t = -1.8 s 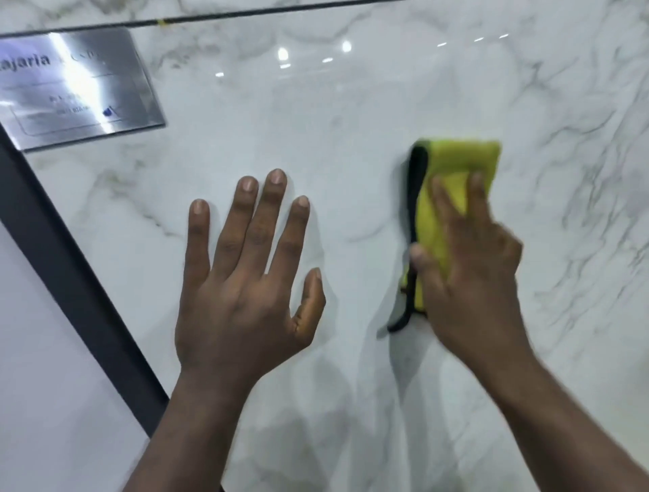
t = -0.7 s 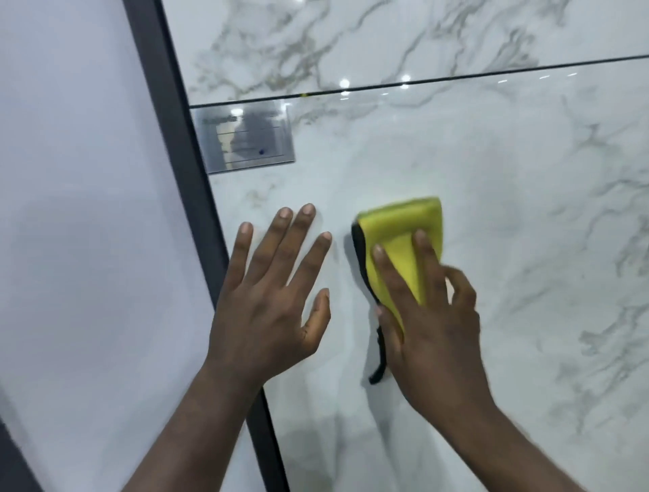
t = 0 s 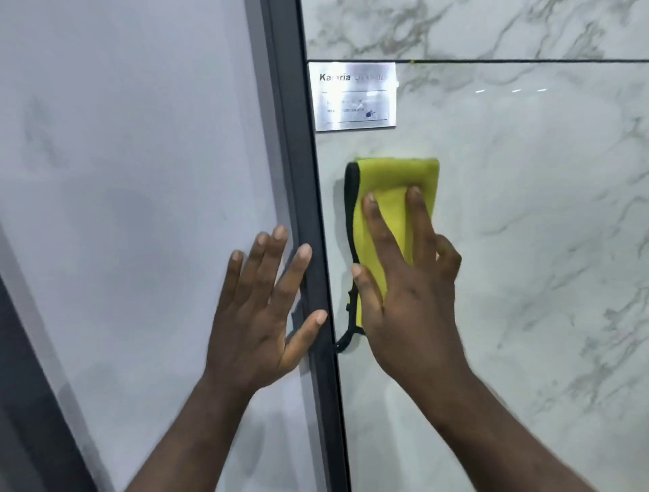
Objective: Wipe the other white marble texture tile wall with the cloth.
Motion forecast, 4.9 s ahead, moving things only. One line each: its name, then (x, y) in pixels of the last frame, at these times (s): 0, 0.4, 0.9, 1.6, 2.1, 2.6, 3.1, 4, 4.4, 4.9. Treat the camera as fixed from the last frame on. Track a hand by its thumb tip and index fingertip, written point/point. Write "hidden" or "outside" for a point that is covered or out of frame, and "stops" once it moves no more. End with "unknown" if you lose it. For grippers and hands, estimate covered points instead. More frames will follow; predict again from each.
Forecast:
yellow-green cloth with black trim: (388, 231) (366, 269) (364, 300) (391, 342) (428, 332) (416, 335) (390, 355) (408, 323) (447, 287) (456, 302)
left hand: (313, 301)/(295, 245) (308, 305)/(292, 254) (308, 310)/(290, 256) (317, 320)/(308, 265) (325, 333)/(322, 276) (323, 336)/(322, 278) (323, 333)/(320, 278) (329, 324)/(322, 277) (364, 277)/(363, 227) (381, 289)/(372, 235)
right hand: (359, 272)/(371, 207) (337, 305)/(342, 242) (342, 346)/(346, 285) (376, 385)/(395, 329) (395, 365)/(425, 315) (367, 371)/(404, 328) (357, 391)/(384, 340) (389, 368)/(404, 313) (425, 333)/(441, 278) (441, 338)/(449, 282)

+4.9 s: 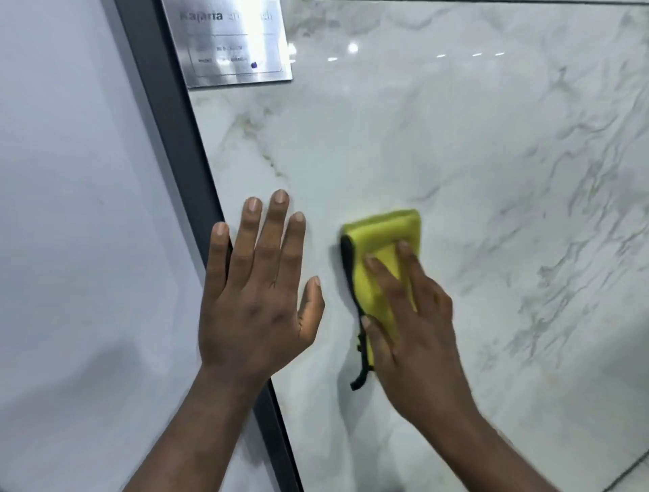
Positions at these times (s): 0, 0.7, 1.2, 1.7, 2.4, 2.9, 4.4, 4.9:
yellow-green cloth with black trim: (381, 276) (466, 159) (445, 213) (420, 274) (543, 177) (553, 135) (534, 263) (615, 240)
left hand: (301, 269)/(281, 210) (352, 251)/(340, 193) (352, 254)/(340, 196) (351, 256)/(341, 200) (454, 222)/(452, 180) (445, 238)/(444, 200) (481, 233)/(469, 210) (549, 185)/(545, 148)
right hand: (370, 315)/(371, 256) (428, 214)/(448, 144) (423, 254)/(440, 191) (408, 311)/(425, 255) (510, 201)/(548, 143) (518, 191)/(540, 127) (510, 288)/(534, 239) (590, 248)/(625, 204)

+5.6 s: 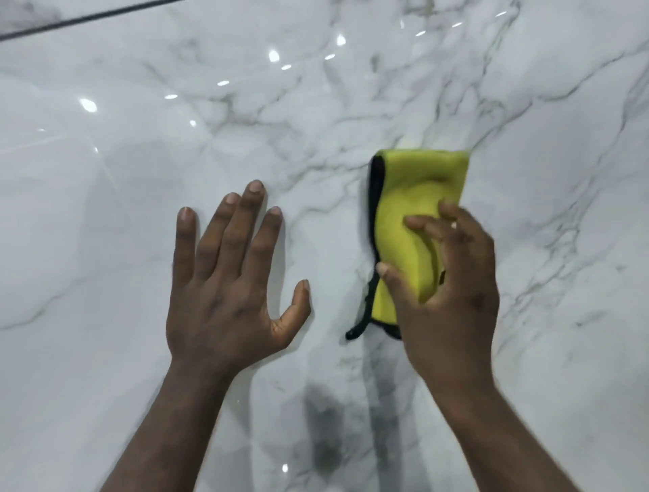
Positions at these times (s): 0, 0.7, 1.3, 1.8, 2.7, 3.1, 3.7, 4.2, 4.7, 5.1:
yellow-green cloth with black trim: (414, 233) (425, 289) (425, 288) (425, 307) (420, 230) (444, 165) (481, 233) (488, 257) (506, 287) (534, 290)
left hand: (291, 271)/(258, 206) (289, 269)/(255, 211) (289, 270)/(254, 212) (289, 271)/(257, 210) (271, 272)/(258, 211) (271, 273)/(257, 213) (282, 273)/(260, 216) (310, 255)/(284, 212) (363, 239)/(362, 192) (365, 242)/(363, 193)
right hand: (389, 275)/(412, 231) (416, 345)/(431, 288) (416, 348)/(431, 291) (403, 360)/(426, 298) (391, 234)/(431, 177) (422, 182)/(459, 127) (440, 230)/(485, 186) (465, 257)/(506, 218) (469, 281)/(513, 252) (516, 279)/(559, 257)

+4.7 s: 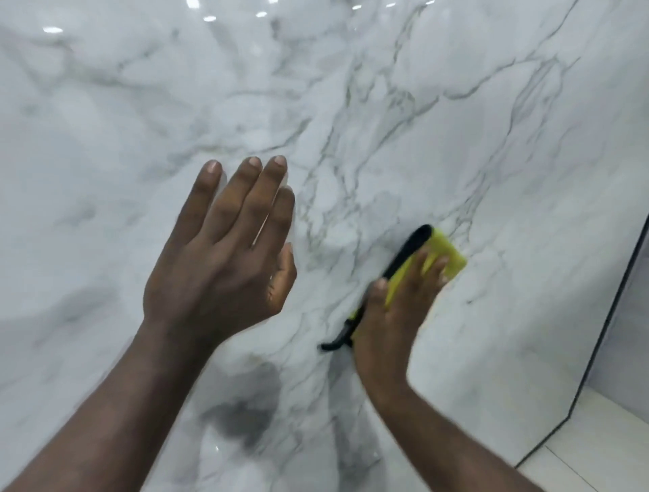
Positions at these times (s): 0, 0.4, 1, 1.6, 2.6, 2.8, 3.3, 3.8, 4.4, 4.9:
yellow-green cloth with black trim: (409, 277) (433, 277) (384, 295) (464, 125) (500, 94) (500, 218) (499, 221) (565, 144) (570, 132) (559, 150)
left hand: (269, 232)/(265, 179) (270, 235)/(266, 181) (277, 246)/(270, 184) (382, 183)/(375, 122) (381, 199)/(383, 133) (377, 198)/(379, 133) (411, 181)/(394, 134) (499, 134)/(495, 92) (496, 146)/(492, 114) (502, 139)/(494, 121)
right hand: (377, 272)/(417, 244) (418, 268)/(454, 247) (365, 278)/(405, 230) (450, 129)/(478, 62) (490, 107)/(526, 56) (479, 204)/(515, 169) (483, 220)/(511, 181) (542, 146)/(565, 96) (556, 142)/(584, 93) (549, 149)/(582, 112)

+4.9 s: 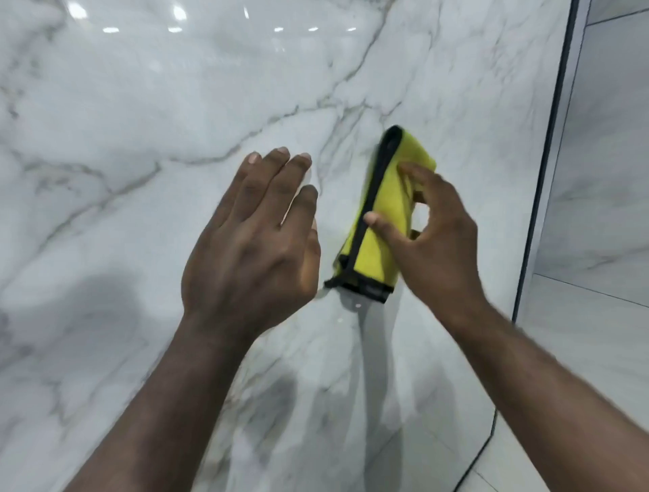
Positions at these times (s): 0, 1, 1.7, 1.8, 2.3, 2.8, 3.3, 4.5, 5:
yellow-green cloth with black trim: (386, 211) (464, 244) (458, 212) (480, 226) (484, 228) (462, 244) (455, 244) (501, 185) (500, 178)
left hand: (293, 211)/(290, 182) (389, 202)/(388, 158) (390, 201)/(388, 157) (388, 202)/(387, 158) (391, 201)/(389, 156) (391, 201)/(392, 152) (390, 201)/(388, 154) (429, 175)/(427, 135) (428, 172)/(426, 134)
right hand: (374, 211)/(405, 166) (457, 257)/(471, 224) (459, 238)/(467, 201) (471, 248)/(483, 213) (467, 253)/(481, 214) (443, 241)/(474, 208) (441, 242)/(471, 201) (483, 205)/(509, 166) (486, 188)/(512, 149)

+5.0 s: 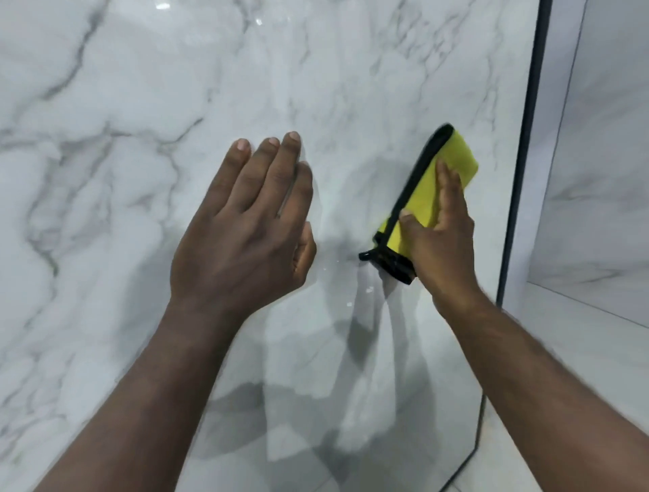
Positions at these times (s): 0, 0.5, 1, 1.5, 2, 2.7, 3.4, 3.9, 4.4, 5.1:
yellow-green cloth with black trim: (426, 200) (434, 184) (468, 132) (496, 128) (505, 150) (508, 95) (501, 208) (498, 198) (492, 191) (502, 207)
left hand: (288, 209)/(281, 155) (290, 210)/(284, 156) (296, 206)/(286, 156) (340, 137)/(327, 113) (424, 149)/(424, 94) (417, 151)/(414, 100) (421, 168)/(426, 122) stops
right hand: (407, 213)/(443, 160) (407, 204)/(443, 150) (441, 140)/(469, 91) (470, 136)/(483, 92) (487, 165)/(497, 121) (496, 122)/(517, 73) (473, 219)/(500, 186) (475, 227)/(495, 180) (473, 227)/(491, 179) (476, 228)/(506, 189)

